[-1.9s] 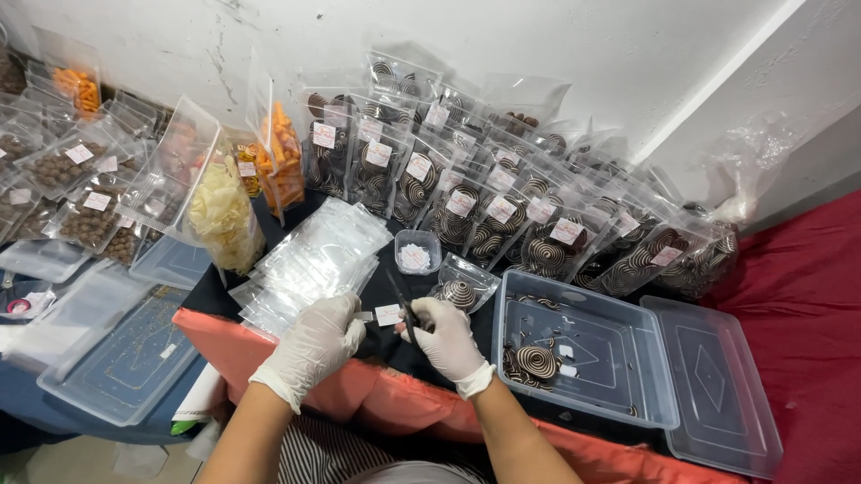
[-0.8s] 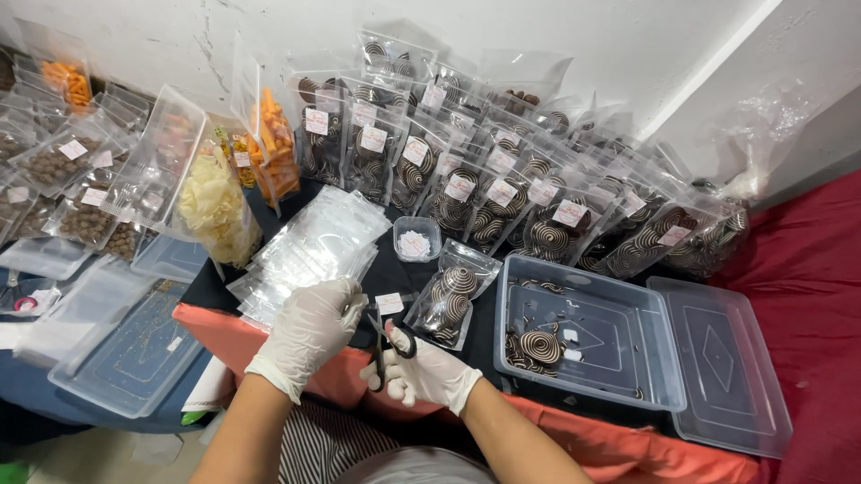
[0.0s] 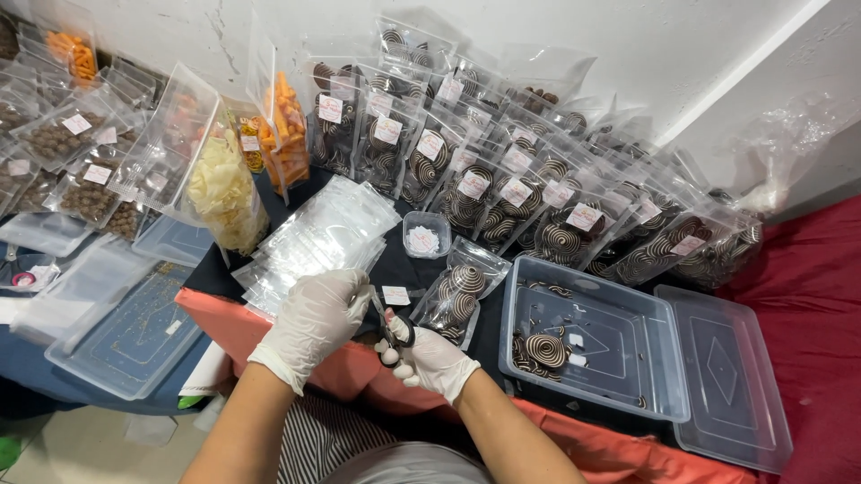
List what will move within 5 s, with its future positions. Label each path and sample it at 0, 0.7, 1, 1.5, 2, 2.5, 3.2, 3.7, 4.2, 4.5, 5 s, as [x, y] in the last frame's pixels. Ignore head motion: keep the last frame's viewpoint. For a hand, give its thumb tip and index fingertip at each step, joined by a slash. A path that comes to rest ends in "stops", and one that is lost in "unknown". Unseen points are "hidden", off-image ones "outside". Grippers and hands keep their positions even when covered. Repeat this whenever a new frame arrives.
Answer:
black-handled scissors: [387, 329] [387, 337] [387, 374] [445, 358] [483, 387] [415, 301] stops
roll of clear tape: hidden [332, 300] [305, 282] [292, 282] stops
small white paper label: [396, 296] [396, 296] [396, 296] [396, 296] [402, 302] [389, 305] [539, 309] [507, 300] [503, 279] [508, 276] [501, 281]
clear pouch of spiral cookies: [460, 293] [460, 293] [460, 293] [460, 293] [460, 293] [460, 293] [471, 294] [483, 296] [509, 291] stops
left hand: [364, 293]/[367, 291] [341, 298]/[341, 299] [316, 303]/[328, 296] [307, 316]/[305, 282] [392, 297]/[386, 294] [378, 300]/[372, 302] [456, 298]/[433, 281] [478, 315]/[460, 274] [517, 306]/[496, 255] [521, 281]/[494, 251] [501, 270]/[485, 258]
right hand: [387, 307]/[380, 347] [379, 328]/[378, 368] [376, 386]/[396, 403] [449, 384]/[466, 387] [497, 401]/[496, 383] [421, 304]/[424, 303] [546, 309]/[547, 305] [516, 296]/[514, 289] [502, 273]/[506, 267] [513, 279]/[517, 274] [519, 268]/[557, 252]

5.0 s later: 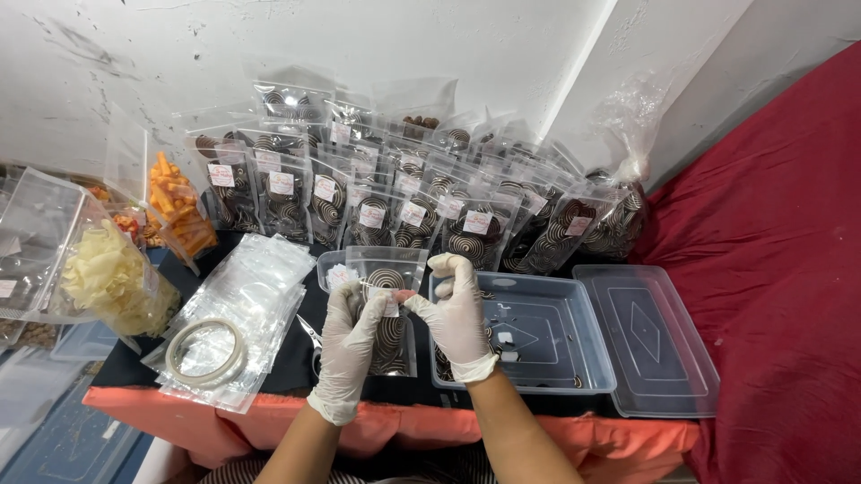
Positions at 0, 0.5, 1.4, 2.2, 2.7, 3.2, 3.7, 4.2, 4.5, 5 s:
small white paper label: [386, 302] [384, 307] [363, 326] [374, 340] [394, 337] [399, 346] [415, 237] stops
clear pouch of spiral cookies: [386, 312] [387, 316] [363, 333] [377, 346] [394, 343] [399, 351] [414, 234] stops
left hand: [386, 292]/[373, 283] [375, 305]/[366, 290] [333, 329]/[337, 297] [346, 343]/[348, 312] [367, 340]/[371, 304] [376, 341]/[377, 308] [280, 375]/[259, 335] [283, 414]/[271, 351] [275, 400]/[276, 355] [279, 398]/[281, 354]
right hand: [397, 286]/[433, 262] [401, 304]/[410, 287] [434, 303]/[434, 296] [443, 311]/[423, 303] [424, 320]/[415, 308] [425, 334]/[420, 329] [440, 233]/[440, 226] stops

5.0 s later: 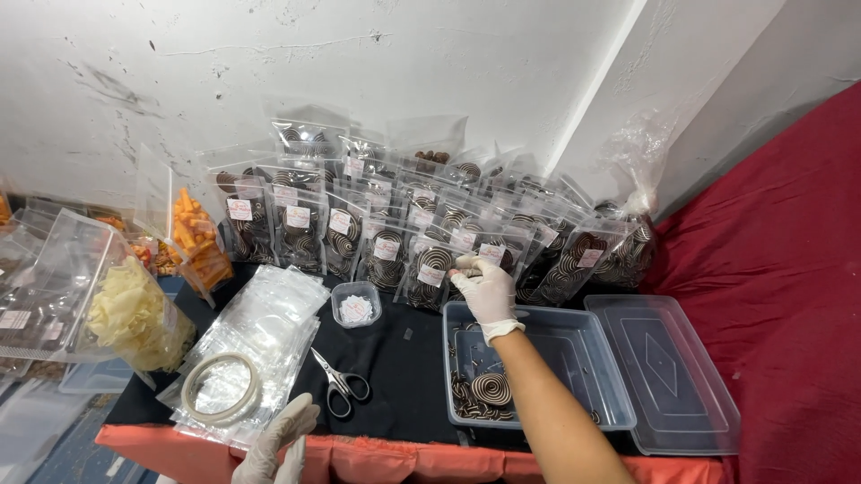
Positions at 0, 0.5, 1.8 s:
left hand: [300, 443]/[302, 398] [312, 456]/[314, 408] outside
right hand: [452, 274]/[457, 266] [457, 274]/[463, 265] [405, 448]/[391, 445]

